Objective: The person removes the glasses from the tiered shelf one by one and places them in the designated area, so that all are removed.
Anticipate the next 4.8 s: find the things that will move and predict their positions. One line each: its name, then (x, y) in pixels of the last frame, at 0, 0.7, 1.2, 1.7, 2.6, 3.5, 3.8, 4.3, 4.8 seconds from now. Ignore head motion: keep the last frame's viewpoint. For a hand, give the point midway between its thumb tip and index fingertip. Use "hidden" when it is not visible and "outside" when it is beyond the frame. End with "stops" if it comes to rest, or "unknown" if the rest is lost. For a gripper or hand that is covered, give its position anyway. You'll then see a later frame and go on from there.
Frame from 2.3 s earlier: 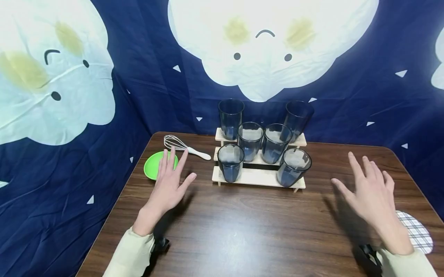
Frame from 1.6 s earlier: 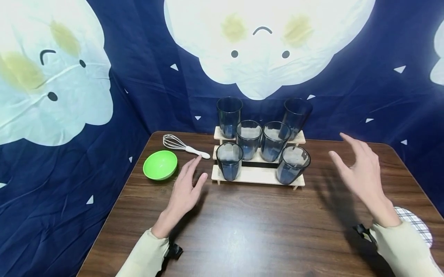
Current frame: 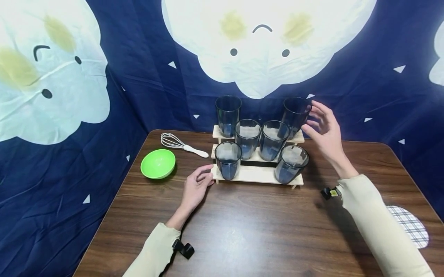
dark blue-tinted glass: (294, 118) (294, 117) (294, 118) (294, 118) (299, 119) (323, 118) (328, 122) (330, 128) (329, 132)
right hand: (302, 113) (296, 114) (295, 114) (295, 113) (300, 113) (328, 114) (332, 117) (333, 124) (331, 129)

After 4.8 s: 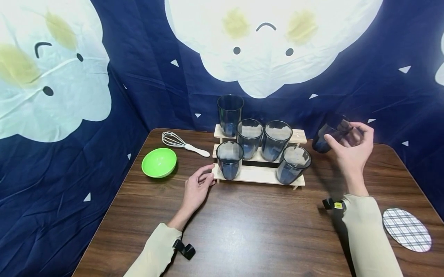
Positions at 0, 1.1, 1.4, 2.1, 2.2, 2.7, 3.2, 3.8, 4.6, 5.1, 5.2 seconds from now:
dark blue-tinted glass: (332, 133) (325, 140) stops
right hand: (334, 129) (325, 137) (324, 139) (323, 141) (324, 141) (324, 143) (325, 142) (328, 136) (333, 130) (332, 126) (330, 126)

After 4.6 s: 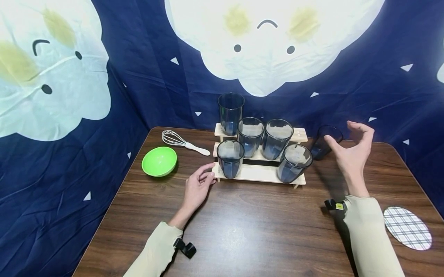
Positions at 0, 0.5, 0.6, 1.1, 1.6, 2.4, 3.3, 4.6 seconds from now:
right hand: (334, 129) (333, 125) (332, 125) (330, 125) (324, 126) (304, 126) (280, 130) (270, 132)

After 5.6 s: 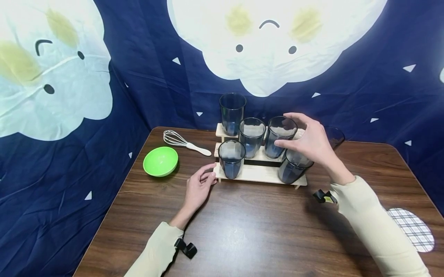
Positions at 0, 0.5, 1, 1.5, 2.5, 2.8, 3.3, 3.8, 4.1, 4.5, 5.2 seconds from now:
dark blue-tinted glass: (280, 136) (282, 130) (284, 126) (287, 122) (297, 117) (304, 116) (314, 120) (327, 123) (337, 126) (350, 129) (368, 129)
right hand: (274, 128) (276, 122) (279, 116) (281, 111) (296, 103) (302, 102) (314, 105) (328, 109) (340, 113) (353, 116) (373, 117)

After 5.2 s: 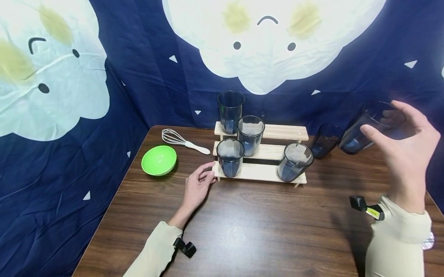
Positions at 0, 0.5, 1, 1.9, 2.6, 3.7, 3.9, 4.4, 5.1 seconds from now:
dark blue-tinted glass: (368, 127) (370, 127) (376, 130) (373, 133) (364, 135) (357, 142) (355, 143) (353, 145) (352, 144)
right hand: (374, 115) (376, 116) (379, 120) (376, 123) (368, 126) (359, 134) (358, 135) stops

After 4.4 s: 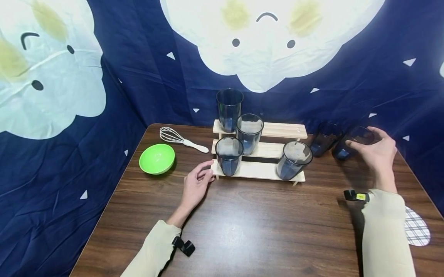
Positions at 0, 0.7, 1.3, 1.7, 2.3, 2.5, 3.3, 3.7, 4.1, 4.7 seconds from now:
right hand: (355, 134) (354, 135) (357, 133) (364, 127) (364, 116) (357, 117) (333, 123) (327, 126) (315, 135) (300, 146)

